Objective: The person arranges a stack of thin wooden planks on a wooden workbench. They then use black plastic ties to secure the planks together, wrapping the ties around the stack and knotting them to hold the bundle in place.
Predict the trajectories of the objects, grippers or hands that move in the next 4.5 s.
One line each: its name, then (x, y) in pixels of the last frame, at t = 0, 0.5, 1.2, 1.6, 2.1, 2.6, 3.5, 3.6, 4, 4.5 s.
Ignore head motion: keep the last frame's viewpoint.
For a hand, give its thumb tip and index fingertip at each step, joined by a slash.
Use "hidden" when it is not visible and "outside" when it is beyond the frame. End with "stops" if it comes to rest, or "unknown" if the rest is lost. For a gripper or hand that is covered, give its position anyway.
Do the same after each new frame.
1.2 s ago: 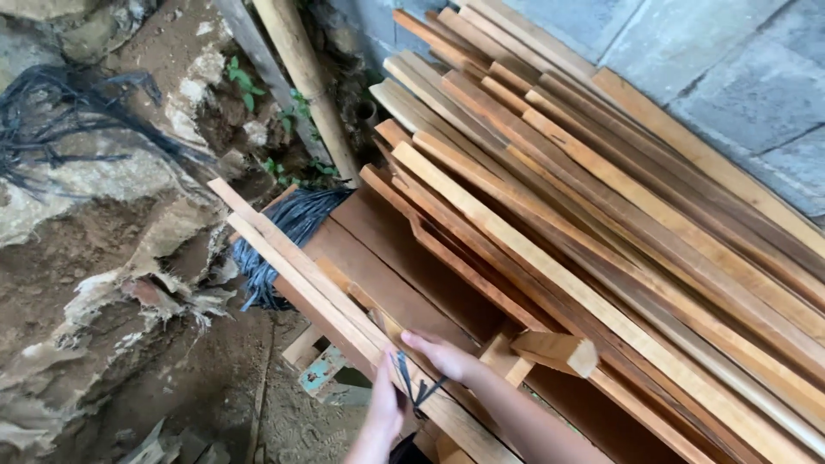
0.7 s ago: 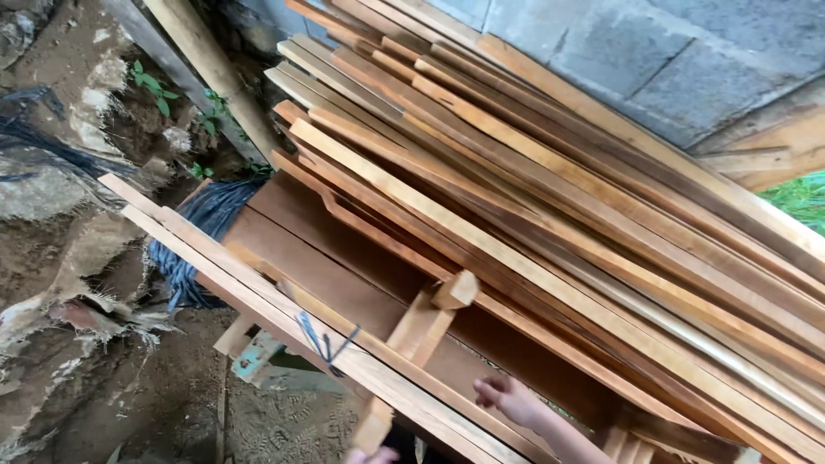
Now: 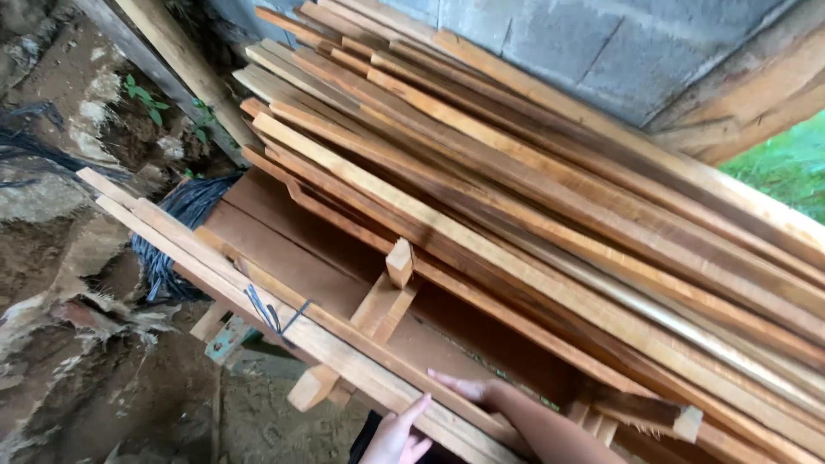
tied bundle of thin wooden planks: (412, 397) (422, 366) (425, 380) (445, 391) (469, 422) (509, 447) (491, 437) (478, 436) (476, 421) (464, 422)
left hand: (425, 401)/(432, 408) (429, 390)/(438, 388) (421, 394)/(433, 390) (444, 457)/outside (585, 454)/(572, 417) outside/(580, 451) outside/(570, 448) outside/(534, 451) outside/(510, 450) outside/(514, 451)
right hand: (432, 374)/(438, 386) (448, 368)/(477, 381) (440, 368)/(470, 376) (488, 372)/(491, 370) outside outside outside outside (491, 394)/(521, 420) (483, 397)/(496, 404)

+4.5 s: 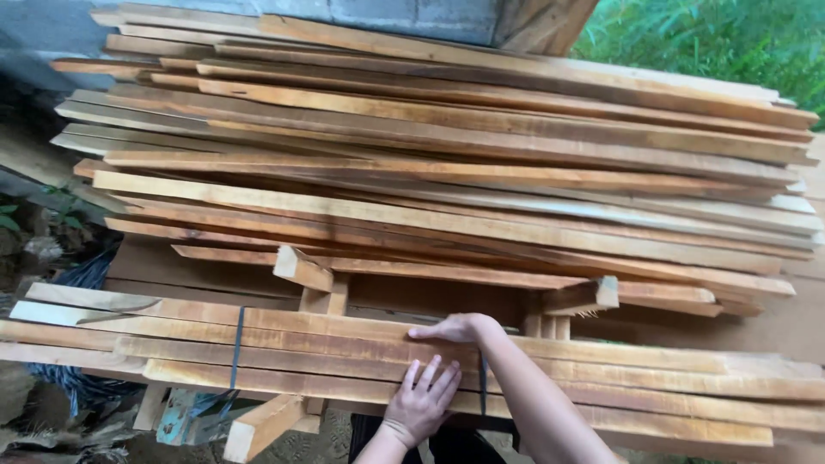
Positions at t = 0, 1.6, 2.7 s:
tied bundle of thin wooden planks: (419, 366) (250, 350) (382, 374)
left hand: (456, 406)/(459, 368) (187, 358)/(185, 371) (314, 390)/(342, 399)
right hand: (411, 336)/(436, 337) (190, 331)/(235, 328) (395, 357)/(425, 333)

